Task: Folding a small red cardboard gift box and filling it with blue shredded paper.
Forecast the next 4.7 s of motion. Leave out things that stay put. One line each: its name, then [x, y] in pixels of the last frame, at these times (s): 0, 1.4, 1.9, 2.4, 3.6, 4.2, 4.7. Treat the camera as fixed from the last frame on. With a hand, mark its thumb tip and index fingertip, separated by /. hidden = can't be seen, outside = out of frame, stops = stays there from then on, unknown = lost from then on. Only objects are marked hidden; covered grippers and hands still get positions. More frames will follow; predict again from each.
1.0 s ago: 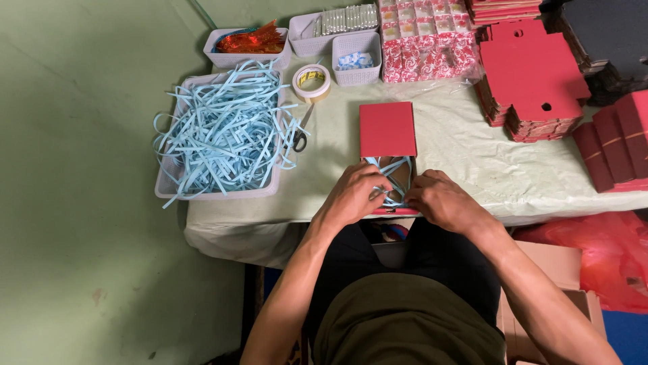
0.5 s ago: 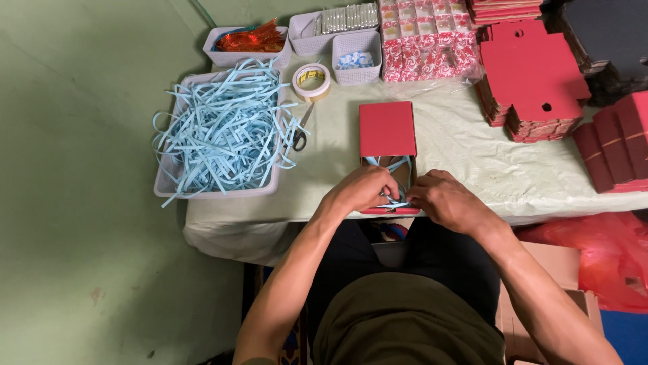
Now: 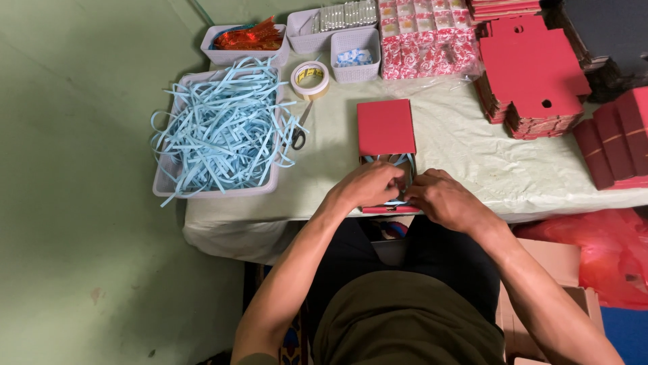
left hand: [392, 192]/[399, 193] [391, 187]/[393, 182] [387, 193]/[390, 193] [366, 193]/[369, 188] [374, 182]/[373, 183] [377, 179]/[374, 178] [365, 184]/[362, 181]
right hand: [406, 204]/[410, 204] [398, 198]/[402, 206] [405, 207]/[405, 207] [405, 209]/[403, 204] [410, 185]/[414, 187] [401, 173]/[405, 177] [397, 183]/[392, 175]

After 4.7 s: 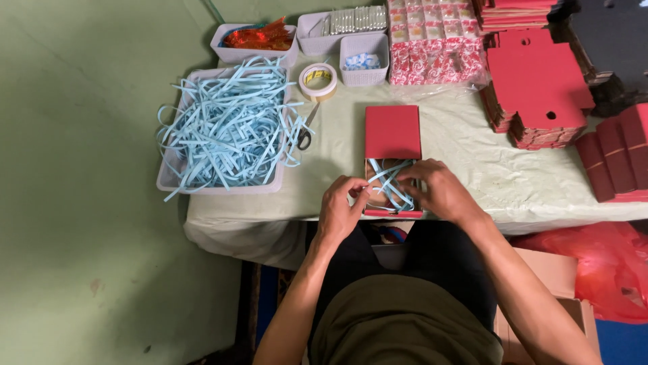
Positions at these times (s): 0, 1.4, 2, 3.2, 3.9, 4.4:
left hand: [370, 188]/[367, 185] [379, 190]/[389, 180] [385, 193]/[387, 191] [379, 180]/[380, 167] [368, 127]/[353, 115] [380, 118]/[369, 104]
right hand: [402, 189]/[397, 180] [396, 188]/[393, 186] [396, 198]/[396, 184] [391, 224]/[399, 181] [392, 227]/[415, 154] [391, 223]/[414, 154]

